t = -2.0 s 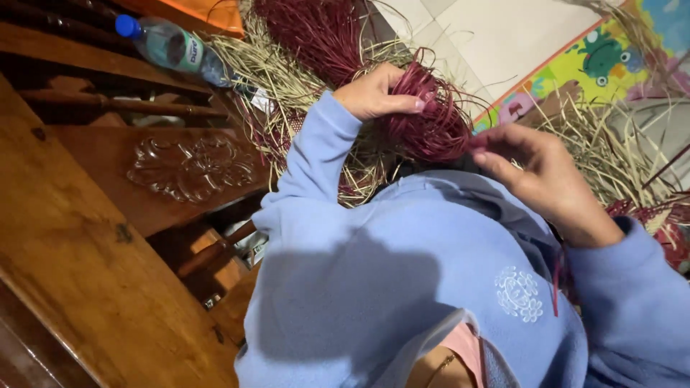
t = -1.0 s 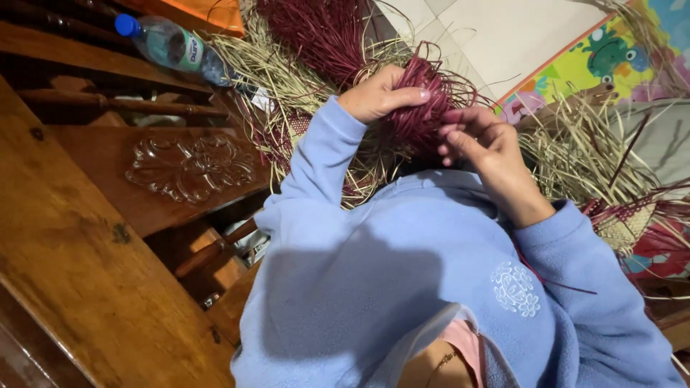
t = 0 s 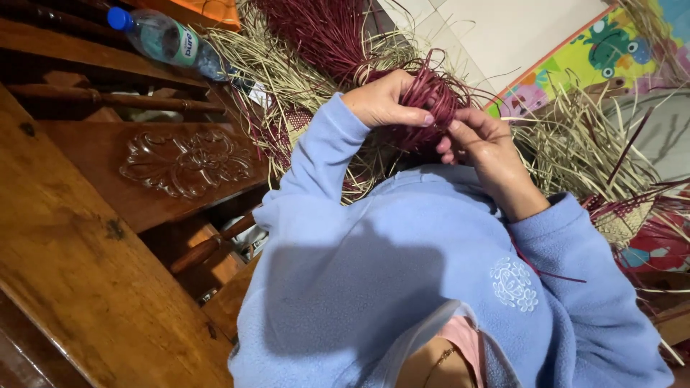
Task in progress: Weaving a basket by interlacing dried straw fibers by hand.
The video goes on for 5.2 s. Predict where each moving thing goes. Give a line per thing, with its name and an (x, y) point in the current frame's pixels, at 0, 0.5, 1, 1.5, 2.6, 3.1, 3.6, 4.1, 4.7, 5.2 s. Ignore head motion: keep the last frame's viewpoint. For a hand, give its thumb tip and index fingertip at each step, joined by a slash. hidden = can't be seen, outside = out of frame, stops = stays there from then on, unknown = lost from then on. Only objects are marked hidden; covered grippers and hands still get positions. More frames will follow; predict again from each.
tied bundle of maroon straw: (362, 71) (363, 72) (363, 74) (363, 75) (366, 74) (358, 80) (389, 91) stops
single maroon straw strand: hidden hidden hidden hidden hidden hidden hidden (662, 291) (649, 284) outside
left hand: (434, 121)/(438, 118) (439, 126)/(438, 128) (438, 121)/(438, 122) (433, 114)/(432, 118) (433, 95)/(435, 87) (434, 126)/(423, 120) (488, 84)/(488, 74) (652, 297)/(654, 289) (648, 281)/(651, 272) outside
right hand: (451, 124)/(448, 120) (449, 127)/(447, 129) (446, 131)/(443, 137) (454, 132)/(449, 132) (459, 172)/(459, 184) unknown

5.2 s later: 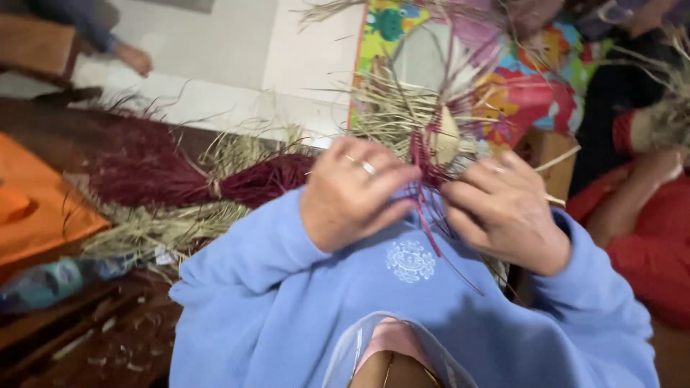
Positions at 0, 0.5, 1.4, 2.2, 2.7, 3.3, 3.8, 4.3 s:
single maroon straw strand: (429, 185) (428, 204) (316, 152) (434, 191) (423, 194) (465, 223) (446, 211) (426, 199)
left hand: (417, 202)/(415, 170) (415, 219)/(400, 218) (182, 165)/(198, 179) (421, 203)/(434, 196) (417, 190)/(422, 179) (277, 96)/(281, 93) (205, 105)/(224, 110) (423, 200)/(421, 196)
right hand: (443, 197)/(447, 196) (430, 211)/(439, 214) (502, 147)/(498, 150) (440, 194)/(437, 211) (422, 210)/(422, 231) (508, 257)/(508, 272) (485, 234)/(514, 242) (430, 197)/(448, 212)

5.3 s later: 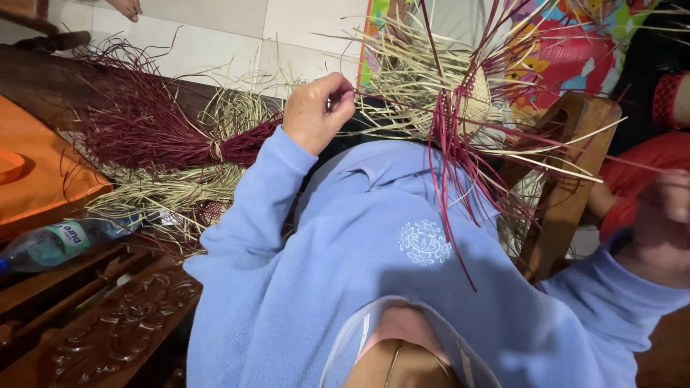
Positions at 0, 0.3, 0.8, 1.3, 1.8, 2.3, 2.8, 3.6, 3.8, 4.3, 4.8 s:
partly woven straw basket: (464, 102) (464, 102) (464, 102) (464, 102) (464, 102) (464, 102) (464, 102) (472, 89) (460, 107) (452, 102) (450, 99)
single maroon straw strand: (512, 131) (517, 134) (484, 95) (471, 98) (593, 12) (549, 27) (523, 87) hidden hidden hidden hidden
left hand: (352, 96)/(349, 97) (384, 114)/(388, 120) (387, 122)/(392, 128) (358, 85)/(365, 93) (454, 70)/(470, 62) (460, 80)/(464, 85) (434, 82)/(439, 87) (511, 140)/(518, 135) (511, 185)/(508, 175) (429, 79)/(427, 87) (434, 83)/(432, 75)
right hand: (633, 200)/(654, 199) outside/(681, 96) (550, 77)/(535, 61) (587, 115)/(567, 115) outside outside outside (506, 110)/(497, 106) (473, 104)/(467, 104) (471, 95)/(476, 100) (470, 91)/(477, 98)

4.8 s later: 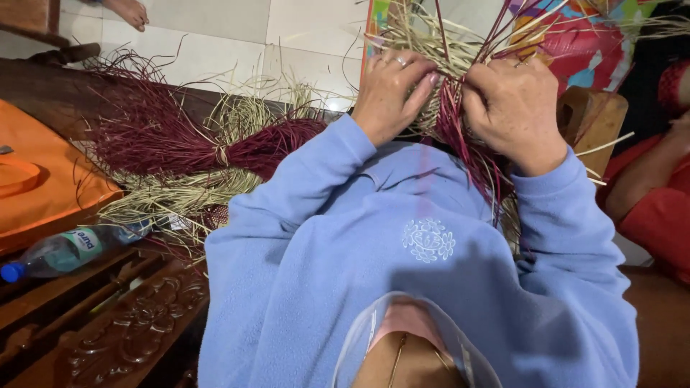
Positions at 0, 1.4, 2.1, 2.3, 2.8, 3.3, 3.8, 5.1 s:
partly woven straw basket: (453, 95) (453, 100) (455, 101) (451, 100) (451, 102) (450, 102) (454, 107) (475, 107)
left hand: (435, 79)/(433, 71) (447, 102)/(453, 94) (448, 114)/(451, 113) (446, 113)/(443, 112) (453, 111)/(453, 109) (452, 111)/(452, 113) (453, 108)/(455, 105) (459, 106)/(443, 111)
right hand: (471, 86)/(479, 93) (462, 106)/(472, 114) (436, 95)/(466, 96) (436, 96)/(447, 88) (446, 89)/(459, 92) (449, 93)/(452, 86) (459, 97)/(461, 95) (490, 172)/(493, 165)

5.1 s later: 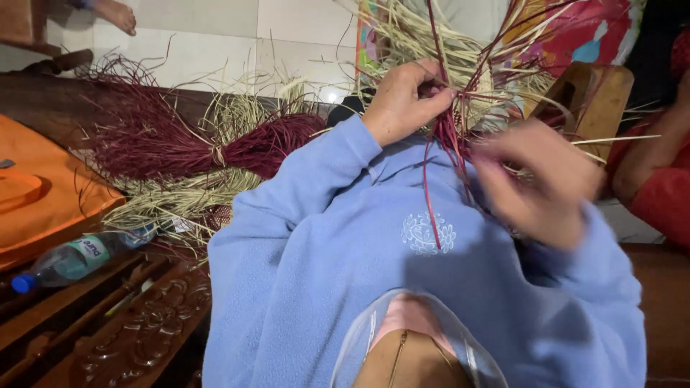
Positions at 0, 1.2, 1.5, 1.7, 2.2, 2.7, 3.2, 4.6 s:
left hand: (451, 92)/(435, 98) (456, 89)/(442, 96) (453, 91)/(450, 92) (455, 94)/(450, 99) (450, 94)/(453, 90) (445, 91)/(447, 86) (451, 91)/(446, 87) (446, 90)/(438, 96)
right hand: (483, 161)/(486, 154) (465, 109)/(465, 108) (463, 103)/(465, 99) (455, 107)/(469, 99) (462, 112)/(462, 115) (487, 97)/(475, 81) (468, 85)/(474, 75) (420, 113)/(428, 113)

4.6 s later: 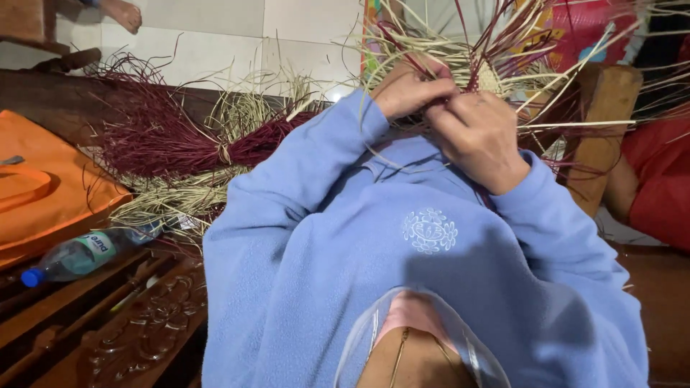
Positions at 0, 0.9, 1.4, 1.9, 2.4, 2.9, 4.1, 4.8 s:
partly woven straw basket: (474, 78) (479, 81) (476, 82) (484, 87) (484, 94) (479, 92) (479, 83) (480, 78)
left hand: (455, 88)/(447, 95) (458, 77)/(441, 88) (468, 76)/(460, 88) (472, 86)/(475, 89) (473, 78)/(466, 98) (458, 97)/(469, 92) (464, 87)/(464, 88) (457, 87)/(452, 93)

